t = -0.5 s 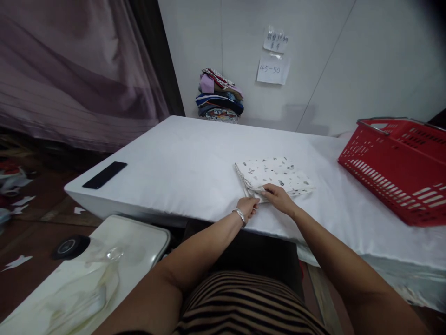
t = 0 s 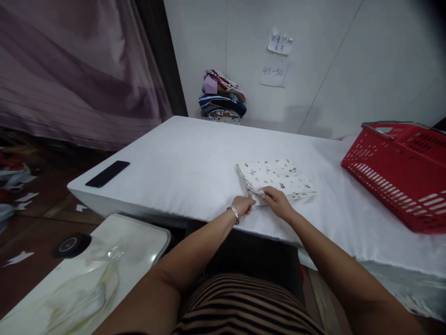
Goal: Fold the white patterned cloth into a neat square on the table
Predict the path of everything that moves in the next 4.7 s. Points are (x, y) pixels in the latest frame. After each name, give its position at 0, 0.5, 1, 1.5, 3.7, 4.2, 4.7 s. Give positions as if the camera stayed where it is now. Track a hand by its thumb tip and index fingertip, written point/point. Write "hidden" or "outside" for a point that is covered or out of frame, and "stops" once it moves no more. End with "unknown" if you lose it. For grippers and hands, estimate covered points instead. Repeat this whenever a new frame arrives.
left hand: (256, 202)/(252, 206) (256, 203)/(253, 207) (250, 186)/(255, 197) (253, 196)/(256, 197) unknown
right hand: (261, 196)/(258, 196) (260, 204)/(253, 198) (261, 198)/(257, 192) (261, 197)/(259, 190) (253, 198)/(248, 192) (250, 192)/(246, 185) (246, 194)/(241, 188)

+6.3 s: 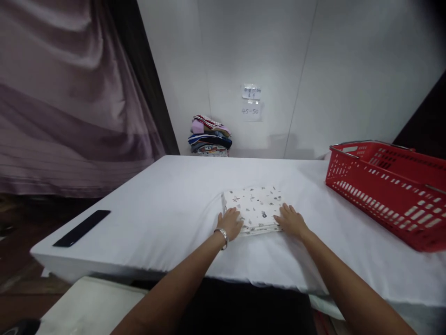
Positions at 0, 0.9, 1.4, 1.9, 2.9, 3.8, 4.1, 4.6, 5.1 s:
white patterned cloth: (256, 208) (253, 211) (257, 211) (261, 214) (258, 220) (255, 218) (253, 217) (255, 218) (257, 224)
left hand: (243, 219)/(241, 211) (241, 210)/(234, 201) (241, 210)/(235, 201) (241, 214)/(238, 203) (224, 228)/(224, 226) (224, 229)/(225, 222) (241, 224)/(238, 211) (243, 228)/(238, 215) (243, 230)/(239, 215)
right hand: (275, 216)/(277, 211) (260, 195)/(265, 187) (269, 196)/(271, 188) (285, 214)/(290, 208) (286, 235)/(285, 226) (289, 229)/(292, 217) (266, 211)/(267, 198) (262, 207)/(263, 198) (244, 200)/(246, 193)

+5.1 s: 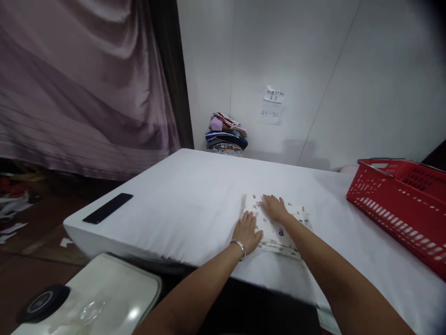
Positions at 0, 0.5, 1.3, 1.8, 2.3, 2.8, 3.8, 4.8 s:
white patterned cloth: (274, 228) (273, 226) (281, 220) (283, 225) stops
left hand: (261, 232)/(256, 217) (262, 233)/(258, 220) (243, 235)/(241, 224) (241, 232)/(241, 223) (240, 228)/(240, 232) (240, 230)/(242, 232) stops
right hand: (261, 202)/(263, 195) (254, 198)/(259, 197) (253, 225)/(251, 224) (249, 227)/(247, 231) (249, 228)/(248, 233) (245, 231)/(245, 232) (247, 231)/(248, 233) (246, 235)/(248, 234)

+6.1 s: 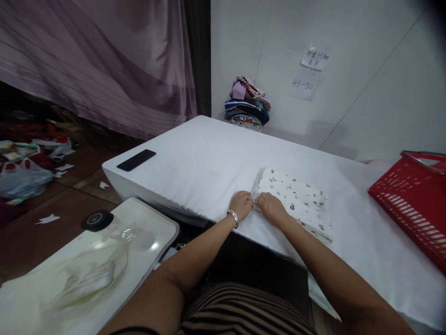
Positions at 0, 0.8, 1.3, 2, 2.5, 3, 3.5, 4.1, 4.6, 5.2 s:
white patterned cloth: (293, 200) (292, 197) (291, 196) (293, 200) (302, 188) (291, 171) stops
left hand: (251, 200)/(253, 204) (255, 198)/(253, 204) (261, 194)/(255, 194) (263, 198)/(257, 198) (272, 166)/(269, 170) (268, 162)/(263, 165) (261, 175)/(256, 171) (266, 181)/(268, 182) (269, 183)/(269, 181) (272, 182)/(274, 183)
right hand: (259, 203)/(259, 204) (337, 239)/(331, 233) (323, 216)/(322, 224) (326, 218)/(323, 220) (338, 198)/(340, 188) (317, 185)/(322, 180) (316, 192)/(316, 185) (306, 195)/(300, 194) (304, 198)/(301, 193) (294, 189)/(290, 188)

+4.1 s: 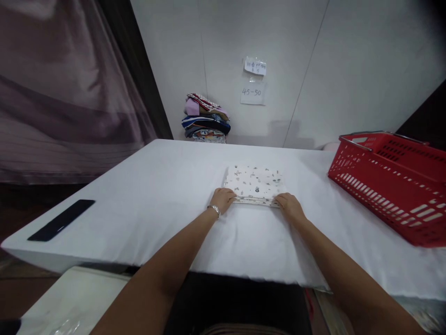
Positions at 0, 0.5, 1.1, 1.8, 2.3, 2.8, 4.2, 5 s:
left hand: (235, 198)/(238, 198) (239, 199)/(239, 197) (241, 197)/(243, 198) (242, 197)/(245, 200) (246, 197)/(247, 198) (246, 199)/(247, 201) stops
right hand: (276, 201)/(272, 201) (275, 204)/(272, 200) (264, 199)/(260, 198) (265, 198)/(262, 197) (265, 199)/(261, 197) (267, 200)/(261, 196) (285, 192)/(287, 195) (285, 197)/(286, 190)

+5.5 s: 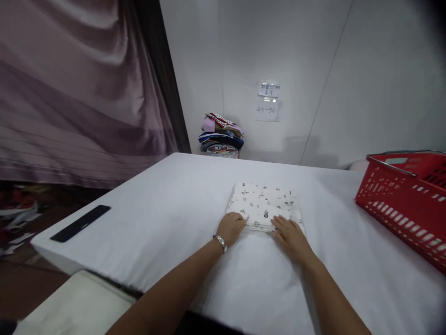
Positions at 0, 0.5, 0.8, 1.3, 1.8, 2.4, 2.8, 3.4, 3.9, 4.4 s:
left hand: (246, 223)/(247, 225) (228, 208)/(227, 212) (234, 211)/(230, 213) (231, 211)/(228, 215) (231, 207)/(228, 211) (241, 213)/(238, 203) stops
right hand: (274, 231)/(270, 220) (274, 234)/(270, 222) (274, 234)/(270, 222) (275, 233)/(270, 222) (275, 233)/(270, 221) (274, 233)/(269, 222) (273, 234)/(270, 222) (281, 209)/(285, 202) (275, 200)/(281, 193) (235, 193)/(238, 186)

